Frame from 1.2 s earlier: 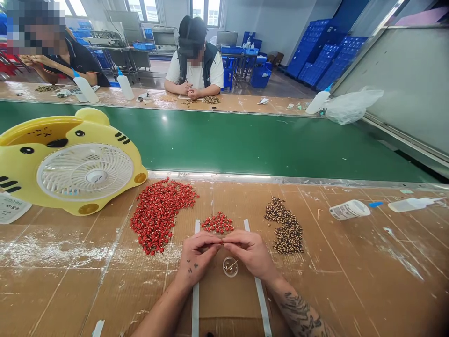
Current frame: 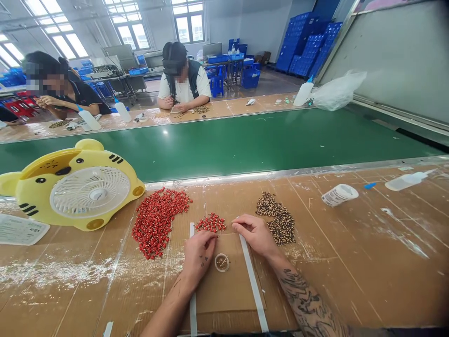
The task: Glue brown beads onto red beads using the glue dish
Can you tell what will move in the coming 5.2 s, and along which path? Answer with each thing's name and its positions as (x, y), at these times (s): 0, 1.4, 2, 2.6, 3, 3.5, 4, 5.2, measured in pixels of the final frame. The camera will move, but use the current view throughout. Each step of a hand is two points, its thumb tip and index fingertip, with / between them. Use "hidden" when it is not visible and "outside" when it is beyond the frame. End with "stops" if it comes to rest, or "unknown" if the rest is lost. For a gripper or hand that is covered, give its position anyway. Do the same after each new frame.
small wooden glue stick: (222, 262) (222, 264) (223, 264) (223, 263) (221, 247) (219, 247) (226, 259) (221, 262)
red bead: hidden (191, 239) (207, 246) (209, 249) (212, 250) (212, 248) (211, 246) (209, 244)
left hand: (213, 238)/(220, 240) (190, 241)/(193, 241) (208, 250)/(206, 244) (209, 252)/(207, 247) (212, 252)/(212, 248) (212, 251)/(211, 248) (210, 249)/(209, 247) (207, 246)/(209, 244)
right hand: (233, 225)/(230, 227) (227, 262)/(228, 266) (227, 259)/(232, 265) (227, 258)/(233, 265) (231, 243)/(233, 251) (228, 245)/(231, 252) (228, 252)/(238, 259) (219, 241)/(217, 242)

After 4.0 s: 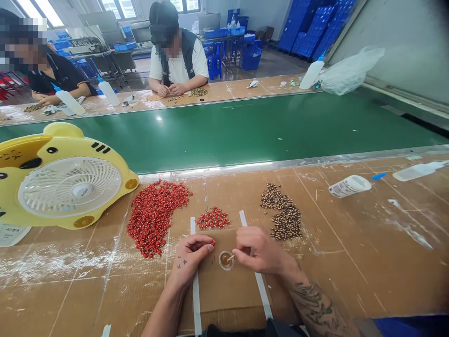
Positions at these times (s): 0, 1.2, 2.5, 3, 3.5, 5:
red bead: (213, 243) (211, 241) (212, 246) (212, 241) (230, 227) hidden
brown bead: hidden (220, 237) (213, 244) (213, 240) (231, 227) hidden
left hand: (213, 247)/(212, 244) (210, 243)/(212, 241) (210, 247)/(213, 247) (210, 242)/(214, 241) (202, 231)/(208, 229) (201, 249)/(203, 248)
right hand: (233, 250)/(244, 258) (224, 240)/(221, 240) (214, 246)/(211, 249) (215, 241)/(211, 244) (235, 233)/(232, 233) (228, 255)/(234, 263)

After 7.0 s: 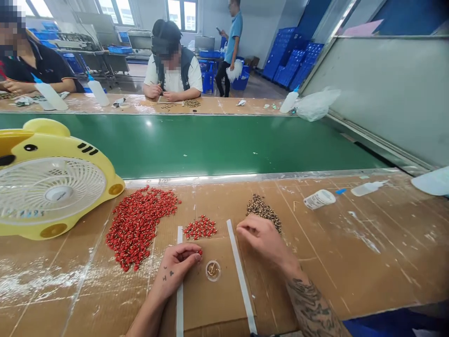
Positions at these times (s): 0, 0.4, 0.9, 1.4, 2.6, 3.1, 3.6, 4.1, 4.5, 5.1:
red bead: (200, 252) (200, 252) (200, 251) (199, 251) (200, 252) (200, 253) (215, 232) hidden hidden hidden
brown bead: hidden hidden (246, 215) (239, 218) (202, 251) (202, 252) (217, 232) hidden hidden hidden
red bead: hidden hidden hidden hidden hidden hidden hidden hidden (136, 266) (178, 267)
left hand: (200, 256)/(201, 253) (199, 255)/(201, 252) (200, 255)/(201, 252) (199, 254)/(201, 251) (198, 254)/(201, 254) (199, 254)/(201, 255) (188, 241)/(193, 239) (135, 268)/(137, 262) (135, 274)/(138, 271) (178, 267)/(174, 263)
right hand: (239, 229)/(238, 233) (248, 216)/(246, 220) (250, 215)/(248, 219) (242, 219)/(240, 223) (203, 251)/(201, 255) (202, 252)/(201, 256) (221, 234)/(216, 234) (216, 263)/(217, 265) (215, 266)/(217, 270) (217, 264)/(224, 271)

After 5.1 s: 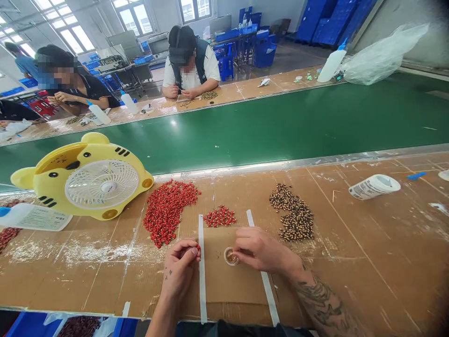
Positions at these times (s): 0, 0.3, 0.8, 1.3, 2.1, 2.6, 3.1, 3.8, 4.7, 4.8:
small wooden glue stick: (232, 255) (232, 254) (229, 241) (227, 241) (230, 256) stops
red bead: (198, 248) (211, 244) (220, 244) (220, 245) (221, 246) (221, 245) (216, 246) (211, 247) (218, 240) (231, 220)
brown bead: hidden hidden hidden hidden hidden (242, 223) (216, 244) (211, 246) (219, 238) (232, 219)
left hand: (197, 249)/(194, 245) (210, 246)/(206, 240) (219, 246)/(219, 242) (220, 246)/(220, 243) (219, 248)/(219, 243) (219, 246)/(219, 243) (214, 249)/(215, 248) (210, 249)/(211, 249) (211, 242)/(215, 243) (212, 237)/(218, 239)
right hand: (235, 250)/(243, 258) (236, 251)/(244, 258) (237, 238)/(241, 246) (236, 235)/(242, 245) (281, 211)/(278, 216) (246, 226)/(244, 226) (217, 244)/(217, 245) (214, 249)/(211, 251) (223, 236)/(218, 235) (233, 224)/(229, 223)

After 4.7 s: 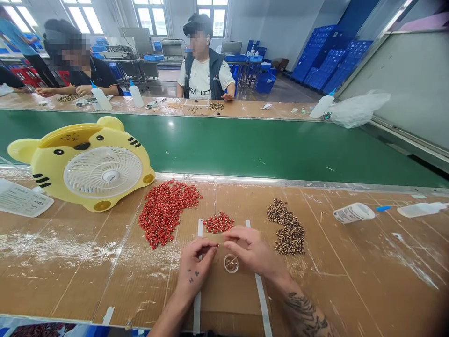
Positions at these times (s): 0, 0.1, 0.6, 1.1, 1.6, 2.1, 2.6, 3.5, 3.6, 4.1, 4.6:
red bead: (222, 244) (236, 227) hidden hidden hidden hidden hidden hidden hidden hidden hidden
brown bead: (224, 243) (237, 226) hidden hidden hidden hidden hidden hidden hidden hidden hidden
red bead: hidden hidden hidden hidden hidden (169, 259) (166, 259) (203, 260) (211, 258) (219, 257) (221, 257)
left hand: (213, 247)/(217, 248) (215, 241)/(220, 244) (189, 231)/(192, 231) (169, 243)/(172, 240) (164, 251)/(168, 250) (165, 265)/(169, 262) (165, 263)/(167, 263) (199, 261)/(202, 263) (209, 259)/(210, 260) (220, 259)/(220, 256) (222, 260)/(222, 258)
right hand: (228, 241)/(223, 239) (238, 231)/(234, 229) (246, 240)/(244, 244) (238, 256)/(238, 263) (237, 257)/(237, 263) (237, 258)/(237, 263) (237, 258)/(236, 262) (234, 259)/(239, 266) (234, 259)/(239, 266) (237, 259)/(241, 268) (240, 253)/(241, 261)

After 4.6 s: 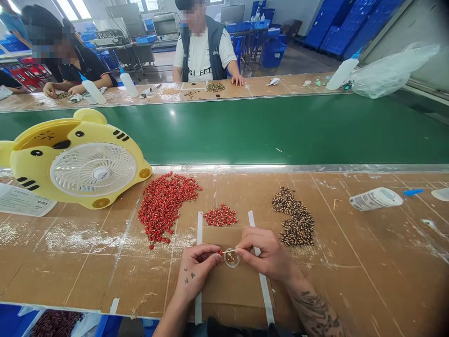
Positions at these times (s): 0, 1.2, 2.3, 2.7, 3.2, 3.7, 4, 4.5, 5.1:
red bead: (220, 252) (218, 251) (222, 249) (233, 241) (244, 239) (244, 241) (243, 243) (233, 226) hidden
brown bead: hidden hidden (256, 225) (253, 228) (246, 238) (246, 239) (244, 241) (235, 225) hidden
left hand: (221, 255)/(222, 253) (219, 253)/(219, 250) (221, 252)/(222, 250) (232, 243)/(234, 242) (242, 241)/(246, 241) (242, 241)/(246, 243) (239, 244)/(244, 245) (226, 232)/(230, 227) (172, 244)/(178, 244)
right hand: (238, 250)/(240, 256) (278, 210)/(276, 216) (255, 229)/(257, 225) (254, 230)/(255, 229) (248, 239)/(247, 243) (247, 241)/(245, 244) (245, 243)/(243, 245) (238, 227)/(235, 230) (244, 224)/(241, 227)

